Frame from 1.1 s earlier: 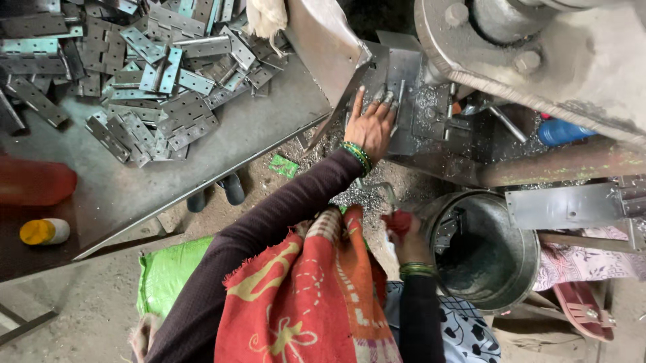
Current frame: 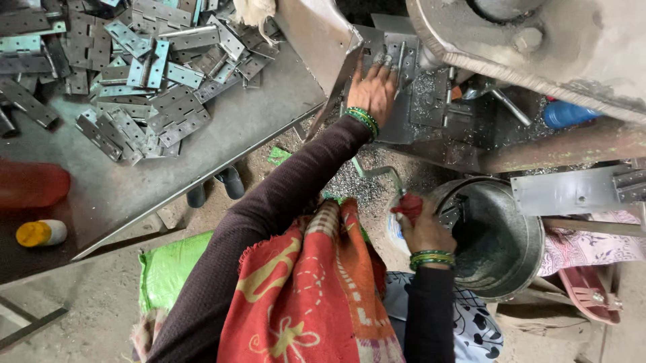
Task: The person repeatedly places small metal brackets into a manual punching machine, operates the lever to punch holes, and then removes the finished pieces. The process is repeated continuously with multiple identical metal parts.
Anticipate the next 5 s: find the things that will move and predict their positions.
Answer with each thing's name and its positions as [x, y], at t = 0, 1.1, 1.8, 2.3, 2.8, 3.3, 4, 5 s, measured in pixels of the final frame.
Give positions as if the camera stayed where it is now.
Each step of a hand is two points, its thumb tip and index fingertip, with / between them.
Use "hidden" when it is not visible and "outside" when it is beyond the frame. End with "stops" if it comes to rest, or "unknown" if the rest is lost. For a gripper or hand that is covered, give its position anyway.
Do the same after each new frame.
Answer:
crank lever with red cloth grip: [408, 207] [394, 205] [408, 202] [397, 208] [395, 209] [396, 209] [397, 210] [405, 209]
steel hinge: [397, 61] [397, 125] [388, 106] [388, 99] [387, 97] [392, 86] [392, 74] [404, 18]
left hand: [387, 92]/[393, 67] [392, 125]/[399, 114] [391, 135]/[382, 99] [378, 125]/[383, 99] [376, 126]/[382, 103] [384, 116]/[389, 90] [382, 100]/[390, 77] [402, 97]/[400, 62]
right hand: [400, 220]/[425, 204] [386, 218]/[411, 201] [399, 218]/[422, 202] [387, 217]/[410, 201] [383, 217]/[407, 200] [387, 219]/[410, 202] [386, 219]/[409, 202] [396, 221]/[421, 201]

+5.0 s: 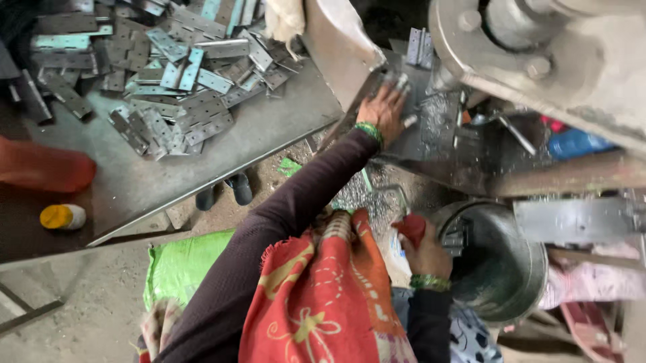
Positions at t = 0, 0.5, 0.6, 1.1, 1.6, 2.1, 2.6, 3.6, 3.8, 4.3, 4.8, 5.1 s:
crank lever with red cloth grip: [411, 227] [403, 223] [402, 224] [403, 226] [401, 226] [403, 229] [403, 228] [418, 222] [422, 217] [422, 216] [418, 222] [402, 228]
steel hinge: hidden hidden hidden [225, 102] [244, 109] [367, 123] [395, 139] [404, 139] [397, 133] [403, 130] [405, 122] [402, 120]
left hand: [414, 119]/[414, 86] [270, 116]/[271, 90] [229, 98]/[226, 66] [233, 101]/[230, 82] [254, 111]/[240, 98] [372, 114]/[359, 103] [396, 158]/[392, 124] [395, 169]/[394, 130] [392, 149]/[399, 115] [411, 155]/[392, 122] [407, 142]/[402, 105] [398, 148]/[398, 115]
right hand: [401, 239]/[426, 221] [393, 234]/[417, 217] [393, 235]/[417, 218] [393, 236]/[417, 218] [391, 236]/[417, 219] [393, 238]/[417, 222] [393, 238]/[418, 223] [413, 239]/[436, 224] [413, 226]/[437, 213] [410, 222]/[435, 212] [409, 232]/[432, 225] [393, 242]/[417, 232]

